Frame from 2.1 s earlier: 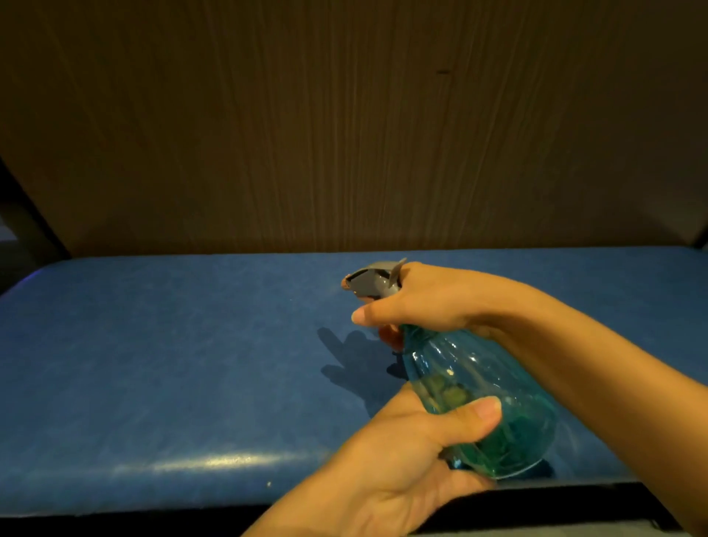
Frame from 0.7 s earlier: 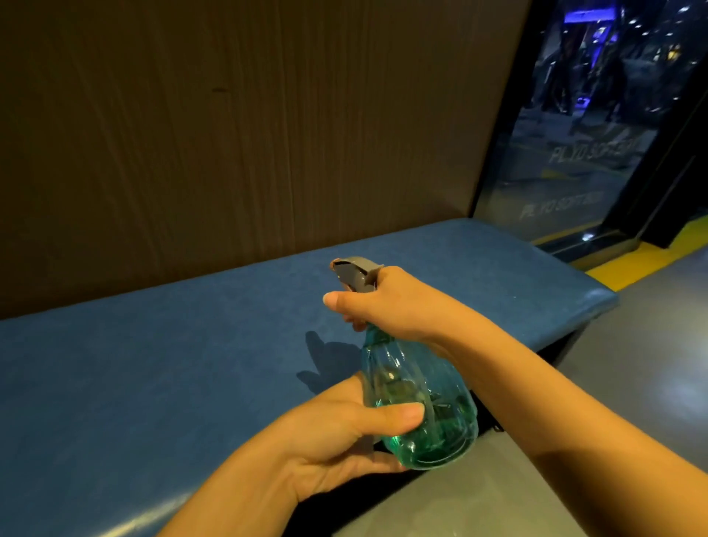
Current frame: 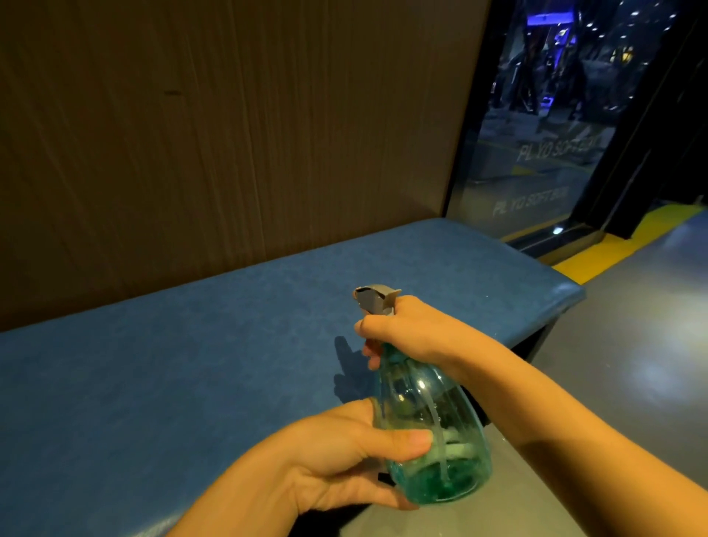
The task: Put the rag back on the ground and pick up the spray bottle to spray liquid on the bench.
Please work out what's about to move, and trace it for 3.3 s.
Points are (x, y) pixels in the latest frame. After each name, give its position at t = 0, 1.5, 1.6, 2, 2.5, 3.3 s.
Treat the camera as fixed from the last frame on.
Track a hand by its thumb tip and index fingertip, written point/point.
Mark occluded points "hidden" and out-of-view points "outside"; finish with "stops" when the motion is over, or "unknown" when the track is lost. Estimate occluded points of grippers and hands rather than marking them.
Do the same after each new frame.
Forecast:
green spray bottle: (420, 401) (459, 324) (465, 320) (469, 298) (497, 302) (491, 391)
left hand: (431, 452)/(455, 417) (451, 340)/(457, 341) (455, 332)/(462, 335) (461, 320)/(464, 320) (487, 321)/(484, 322) (480, 427)/(471, 402)
right hand: (354, 329)/(363, 344) (427, 264)/(430, 276) (435, 260)/(442, 272) (442, 248)/(449, 256) (472, 250)/(476, 259) (474, 323)/(474, 336)

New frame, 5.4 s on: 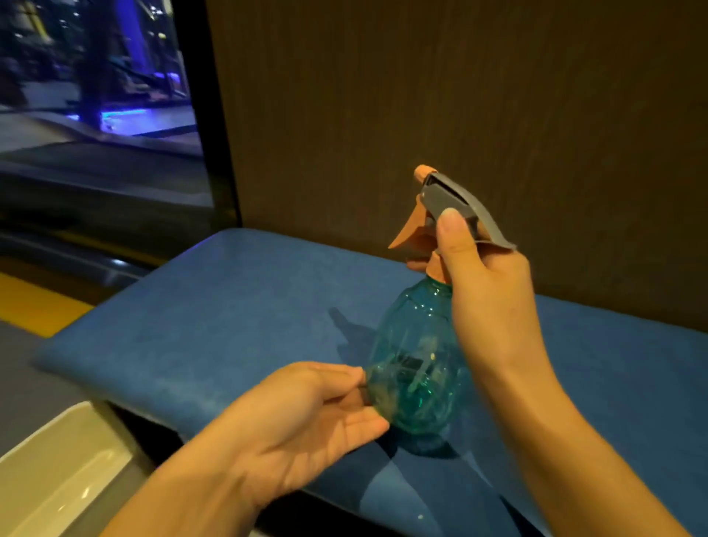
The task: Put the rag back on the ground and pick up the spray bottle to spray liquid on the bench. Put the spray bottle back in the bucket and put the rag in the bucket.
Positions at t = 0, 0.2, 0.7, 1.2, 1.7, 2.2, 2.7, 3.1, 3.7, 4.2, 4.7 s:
green spray bottle: (429, 312) (315, 307) (26, 358) outside (41, 450) (80, 460) (87, 462) (91, 464) (53, 478) stops
left hand: (362, 382)/(385, 390) (253, 383)/(284, 379) unknown
right hand: (439, 208)/(409, 210) (299, 206)/(262, 219) outside outside (4, 447)/(10, 446) (52, 447)/(63, 433) (68, 450)/(76, 443) (70, 457)/(84, 452) (63, 477)/(66, 442) outside/(170, 528) outside

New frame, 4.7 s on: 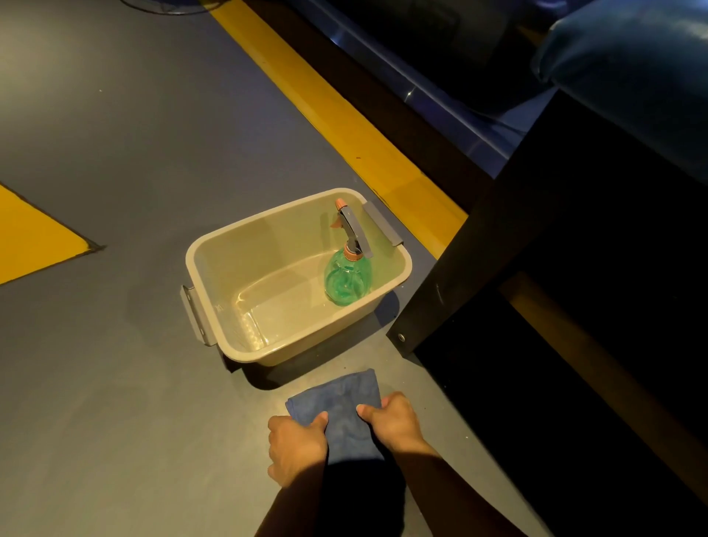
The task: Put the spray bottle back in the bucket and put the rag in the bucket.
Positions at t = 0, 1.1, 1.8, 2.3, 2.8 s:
blue rag: (345, 437) (281, 253) (279, 295) (281, 300) (267, 296)
left hand: (323, 415)/(290, 428) (264, 227)/(261, 214) (257, 289)/(244, 278) (258, 291)/(254, 277) (277, 310)/(276, 270)
right hand: (361, 405)/(376, 406) (303, 222)/(310, 208) (307, 282)/(295, 268) (299, 291)/(295, 280) (301, 305)/(297, 284)

